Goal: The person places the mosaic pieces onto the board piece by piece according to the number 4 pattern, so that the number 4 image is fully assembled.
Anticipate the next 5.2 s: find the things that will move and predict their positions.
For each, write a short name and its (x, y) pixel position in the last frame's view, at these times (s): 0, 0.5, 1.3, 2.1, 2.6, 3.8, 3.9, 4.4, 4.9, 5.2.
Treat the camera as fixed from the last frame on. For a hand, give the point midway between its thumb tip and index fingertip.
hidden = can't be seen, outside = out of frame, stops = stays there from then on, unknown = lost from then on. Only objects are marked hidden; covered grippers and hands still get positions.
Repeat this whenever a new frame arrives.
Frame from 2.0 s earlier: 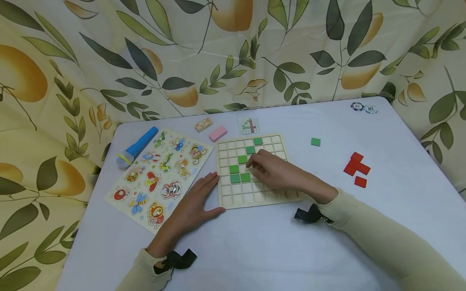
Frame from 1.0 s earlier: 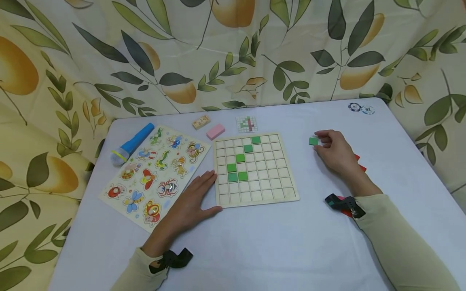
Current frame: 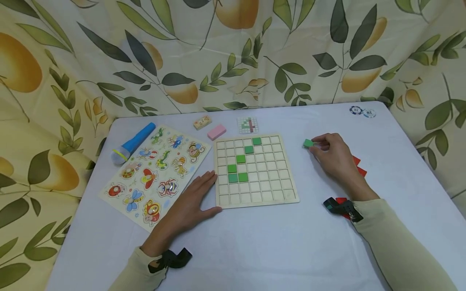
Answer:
green square mosaic tile: (308, 144) (277, 161) (253, 176) stops
right hand: (319, 145) (289, 162) (265, 176) (265, 177) (297, 165) (369, 189) (369, 189) (371, 188) stops

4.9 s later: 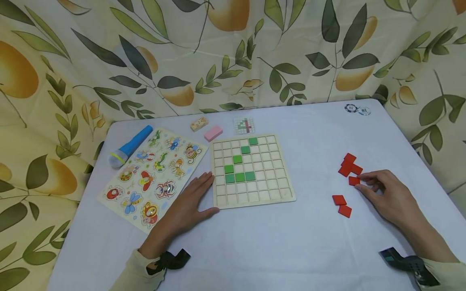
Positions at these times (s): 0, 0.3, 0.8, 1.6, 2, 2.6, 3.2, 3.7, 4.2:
red square mosaic tile: (354, 181) (353, 179) (313, 160) (256, 149) stops
right hand: (367, 184) (364, 182) (323, 164) (266, 150) (264, 150) (270, 149) (347, 177) (348, 196) (349, 198)

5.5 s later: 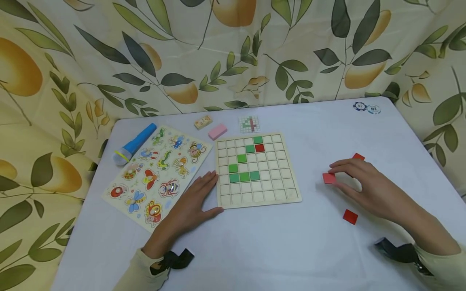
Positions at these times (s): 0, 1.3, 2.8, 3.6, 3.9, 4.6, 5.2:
red square mosaic tile: (329, 178) (262, 157) stops
red square mosaic tile: (350, 217) (350, 217) (350, 217) (348, 213) (348, 211) (343, 199) (310, 181)
right hand: (339, 182) (271, 158) (342, 172) (351, 215) (356, 213) (350, 202) (318, 184)

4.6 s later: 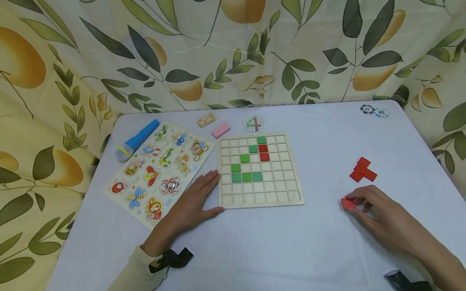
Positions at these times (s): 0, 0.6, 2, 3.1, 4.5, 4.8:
red square mosaic tile: (348, 204) (315, 184) (266, 167) stops
right hand: (355, 207) (323, 187) (276, 170) (297, 173) (379, 178) (384, 177)

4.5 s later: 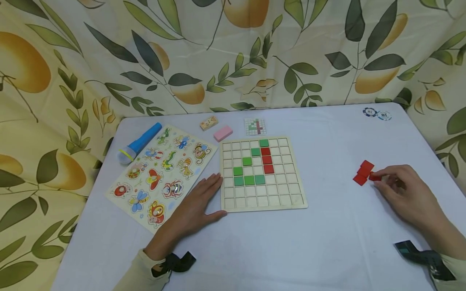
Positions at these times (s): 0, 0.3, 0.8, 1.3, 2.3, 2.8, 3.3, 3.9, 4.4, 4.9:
red square mosaic tile: (375, 176) (375, 177) (375, 178) (373, 177) (373, 178) (352, 176) (294, 179) (272, 178) stops
right hand: (383, 181) (387, 180) (388, 180) (383, 181) (384, 179) (361, 179) (302, 181) (281, 179) stops

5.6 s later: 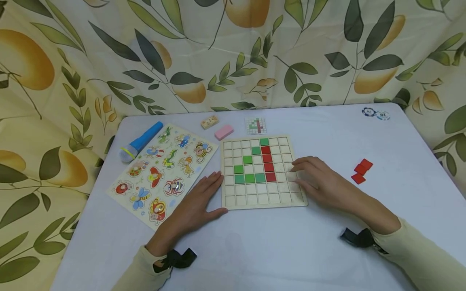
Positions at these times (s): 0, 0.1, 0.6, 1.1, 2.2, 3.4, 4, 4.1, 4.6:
red square mosaic tile: (358, 178) (358, 178) (358, 178) (358, 178) (360, 180) (313, 177) (284, 184) (281, 185) (279, 186)
right hand: (302, 178) (314, 178) (370, 181) (368, 185) (372, 183) (323, 180) (293, 188) (290, 188) (288, 189)

